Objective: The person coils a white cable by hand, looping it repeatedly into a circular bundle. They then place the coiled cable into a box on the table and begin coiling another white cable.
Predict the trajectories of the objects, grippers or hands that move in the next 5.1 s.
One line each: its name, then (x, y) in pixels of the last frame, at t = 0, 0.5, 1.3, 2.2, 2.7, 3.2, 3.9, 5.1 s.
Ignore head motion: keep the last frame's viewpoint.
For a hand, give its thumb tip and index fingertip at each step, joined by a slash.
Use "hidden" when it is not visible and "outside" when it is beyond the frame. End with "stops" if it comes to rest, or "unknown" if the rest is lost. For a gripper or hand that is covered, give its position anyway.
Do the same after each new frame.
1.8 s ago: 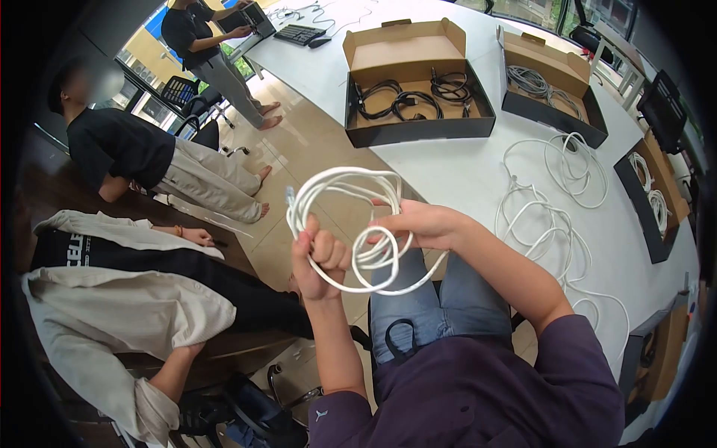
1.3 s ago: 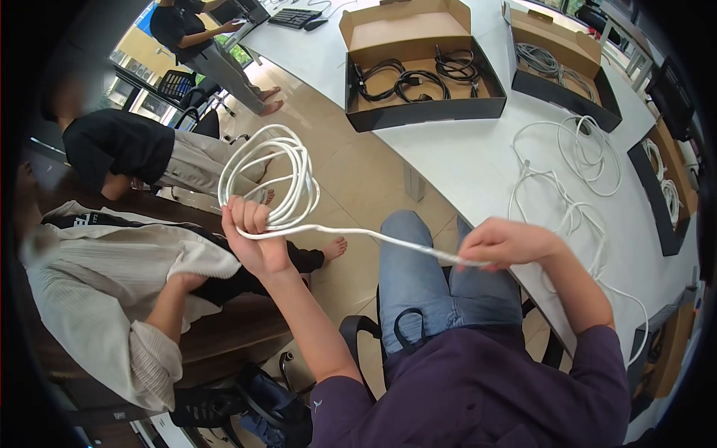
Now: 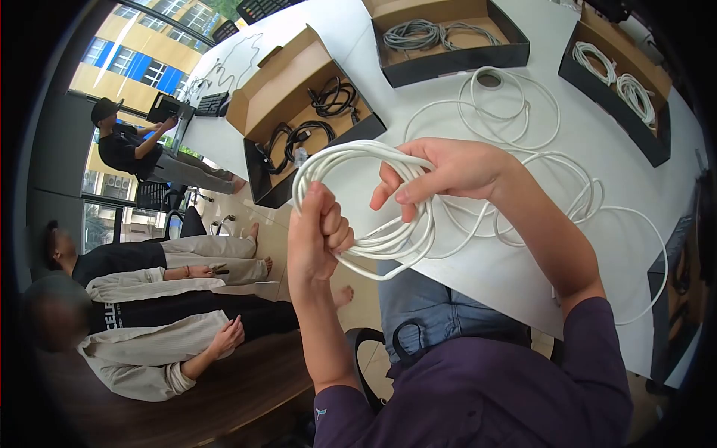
white network cable: (364, 209) (373, 213) (255, 226) (234, 287) (217, 323) (214, 334) (238, 292) (199, 326)
left hand: (311, 181)/(320, 214) (314, 202)/(329, 219) (201, 227)/(216, 242) (189, 291)/(208, 305) (179, 340)/(198, 349) (185, 346)/(203, 353) (195, 294)/(215, 308) (187, 352)/(198, 354)
right hand: (399, 199)/(386, 189) (398, 190)/(406, 187) (388, 245)/(391, 253) (404, 270)/(414, 266) (379, 281)/(384, 278) (372, 299)/(389, 304) (407, 180)/(425, 191) (338, 166)/(331, 164)

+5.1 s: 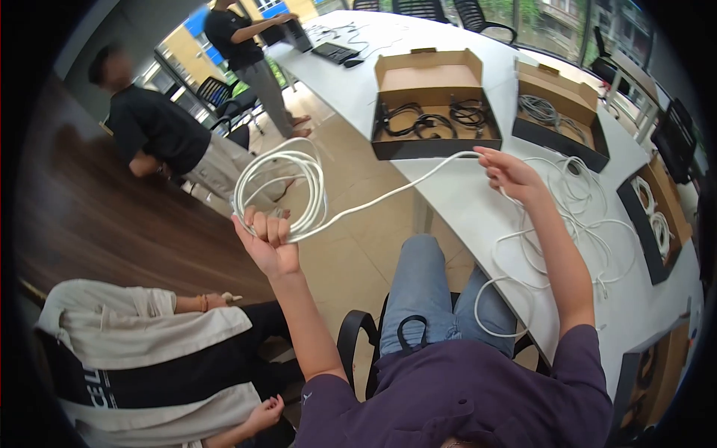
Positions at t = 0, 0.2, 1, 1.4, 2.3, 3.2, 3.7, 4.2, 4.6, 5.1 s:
white network cable: (281, 195) (299, 210) (370, 235) (371, 226) (401, 218) (406, 207) (423, 212) (440, 244) (425, 215) (350, 177)
left hand: (235, 215)/(252, 223) (243, 213)/(257, 226) (332, 208)/(353, 217) (330, 218)/(340, 221) (359, 204)/(370, 216) (370, 185)/(376, 199) (413, 198)/(403, 215) (432, 217)/(438, 226) (402, 190)/(400, 208) (302, 185)/(315, 197)
right hand: (488, 154)/(476, 150) (492, 155)/(480, 152) (351, 218)/(338, 198) (351, 254)/(333, 235) (407, 190)/(399, 180) (412, 184)/(407, 183) (422, 183)/(438, 194) (430, 214)/(425, 197) (421, 196)/(421, 168) (399, 280)/(399, 274)

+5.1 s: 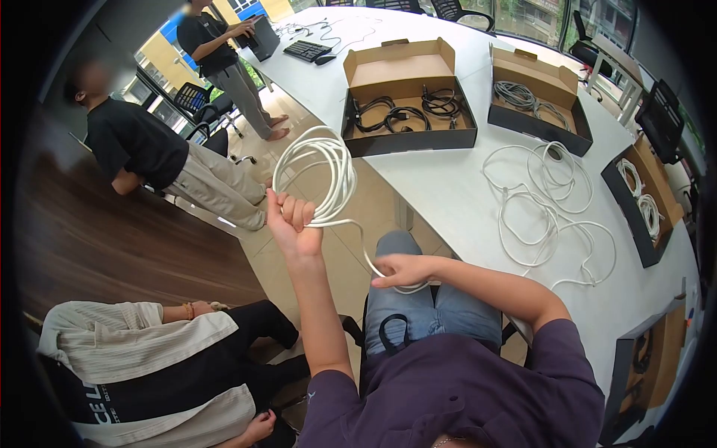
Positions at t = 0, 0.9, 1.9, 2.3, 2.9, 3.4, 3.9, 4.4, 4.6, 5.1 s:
white network cable: (315, 179) (326, 244) (331, 195) (315, 188) (297, 168) (307, 165) (293, 157) (381, 188) (388, 192) (390, 185)
left hand: (266, 191)/(279, 203) (290, 241)/(299, 255) (358, 189)/(357, 198) (331, 194)/(336, 187) (262, 183)/(277, 186) (257, 177)/(264, 194) (217, 187)/(227, 210) (333, 170)/(332, 196) (342, 179)/(339, 199) (361, 173)/(357, 188)
right hand: (373, 280)/(374, 273) (395, 204)/(418, 209) (346, 169)/(344, 165) (322, 210)/(329, 171) (358, 226)/(370, 235) (419, 215)/(437, 222) (491, 194)/(489, 204) (400, 176)/(385, 167) (403, 179)/(403, 185) (404, 169)/(405, 178)

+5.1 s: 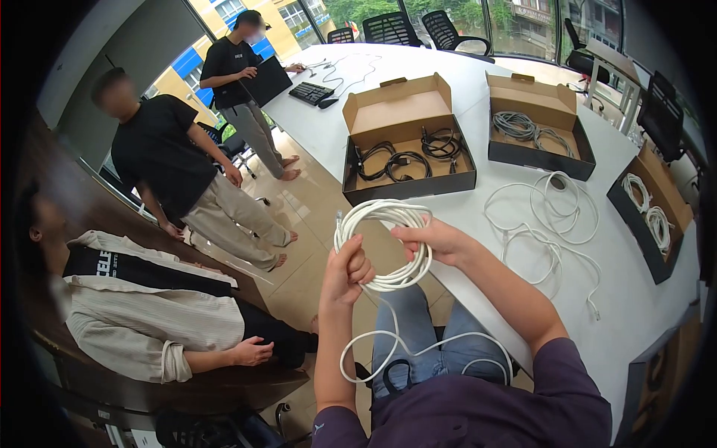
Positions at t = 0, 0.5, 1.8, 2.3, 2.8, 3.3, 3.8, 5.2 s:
white network cable: (384, 245) (412, 267) (232, 228) (219, 264) (227, 297) (240, 308) (278, 302) (245, 319)
left hand: (355, 235)/(353, 250) (396, 251)/(390, 265) (211, 240)/(224, 251) (212, 264)/(220, 276) (207, 304)/(216, 316) (209, 317)/(226, 323) (246, 305)/(268, 305) (198, 335)/(221, 338)
right hand: (397, 229)/(399, 237) (409, 247)/(401, 238) (406, 338)/(392, 340) (505, 270)/(497, 286) (496, 207)/(502, 200) (427, 227)/(413, 209) (350, 280)/(334, 250) (407, 331)/(416, 321)

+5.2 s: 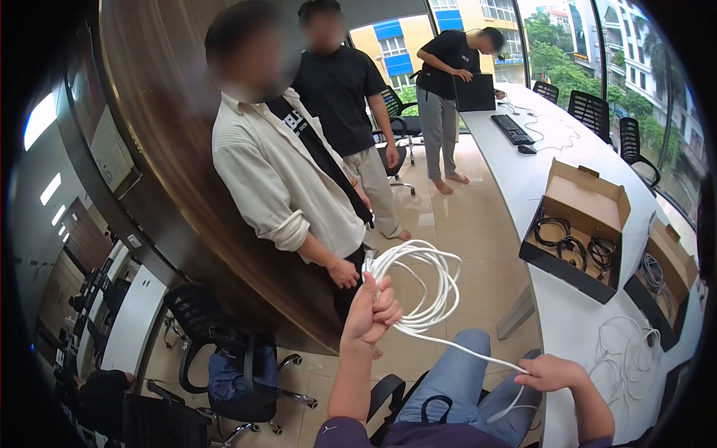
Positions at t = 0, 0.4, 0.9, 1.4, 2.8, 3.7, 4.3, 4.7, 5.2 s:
white network cable: (413, 288) (395, 264) (450, 333) (463, 334) (463, 298) (503, 319) (510, 304) (518, 306) (506, 282)
left hand: (361, 272)/(383, 290) (341, 265)/(357, 276) (411, 325)/(413, 344) (474, 348)/(469, 337) (416, 300)/(435, 312) (510, 327)/(503, 338) (489, 305)/(506, 312) (493, 300)/(505, 310) (473, 273)/(482, 286)
right hand: (518, 381)/(524, 377) (522, 415)/(513, 427) (544, 322)/(545, 331) (516, 313)/(499, 312) (576, 296)/(565, 291) (519, 306)/(509, 312) (502, 320)/(507, 305) (495, 337)/(517, 301) (494, 370)/(496, 373)

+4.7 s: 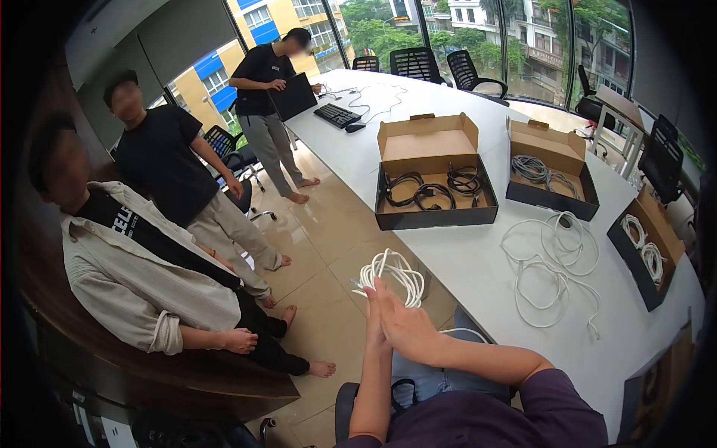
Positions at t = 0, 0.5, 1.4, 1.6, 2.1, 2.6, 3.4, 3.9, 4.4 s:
white network cable: (392, 280) (363, 268) (326, 266) (352, 286) (365, 273) (314, 283) (297, 322) (350, 316) (396, 287)
left hand: (367, 286)/(385, 289) (324, 279)/(339, 286) (267, 256)/(282, 270) (298, 276)/(325, 293) (371, 273)/(381, 274) (291, 288)/(300, 298) (268, 338)/(275, 346) (322, 321)/(327, 329) (373, 280)/(378, 286)
right hand: (386, 320)/(383, 279) (407, 347)/(413, 347) (472, 256)/(467, 266) (435, 239)/(434, 247) (376, 278)/(367, 260) (366, 345)/(345, 319) (356, 330)/(329, 308) (381, 282)/(352, 283) (402, 271)/(400, 273)

